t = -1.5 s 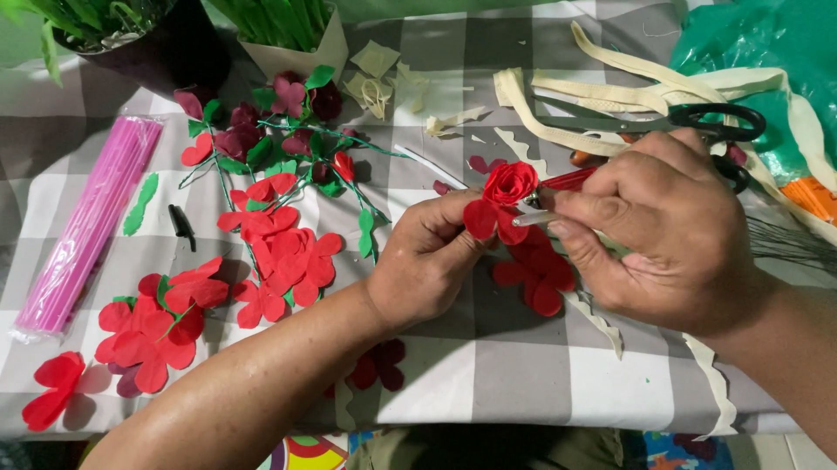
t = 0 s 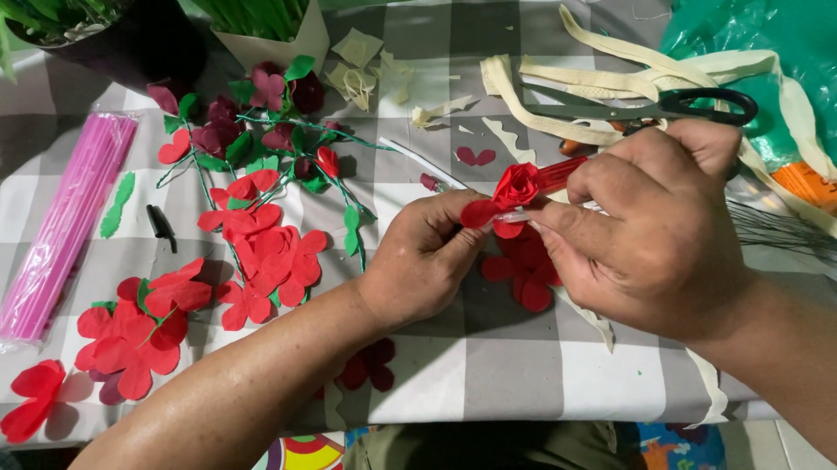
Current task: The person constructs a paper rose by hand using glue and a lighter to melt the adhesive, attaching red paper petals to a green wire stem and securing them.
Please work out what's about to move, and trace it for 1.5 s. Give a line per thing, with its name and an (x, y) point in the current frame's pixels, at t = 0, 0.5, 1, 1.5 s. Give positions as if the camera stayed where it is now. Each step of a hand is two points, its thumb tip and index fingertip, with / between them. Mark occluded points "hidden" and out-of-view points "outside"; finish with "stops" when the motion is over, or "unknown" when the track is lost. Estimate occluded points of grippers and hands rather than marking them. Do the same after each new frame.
metal tweezers: (539, 215) (537, 228) (567, 248) (548, 211)
left hand: (488, 219)/(510, 227) (490, 214)/(507, 224) (483, 212)/(507, 215) (496, 221)/(503, 244)
right hand: (530, 204)/(549, 221) (536, 219)/(533, 226) (573, 247)/(573, 238) (563, 210)/(562, 201)

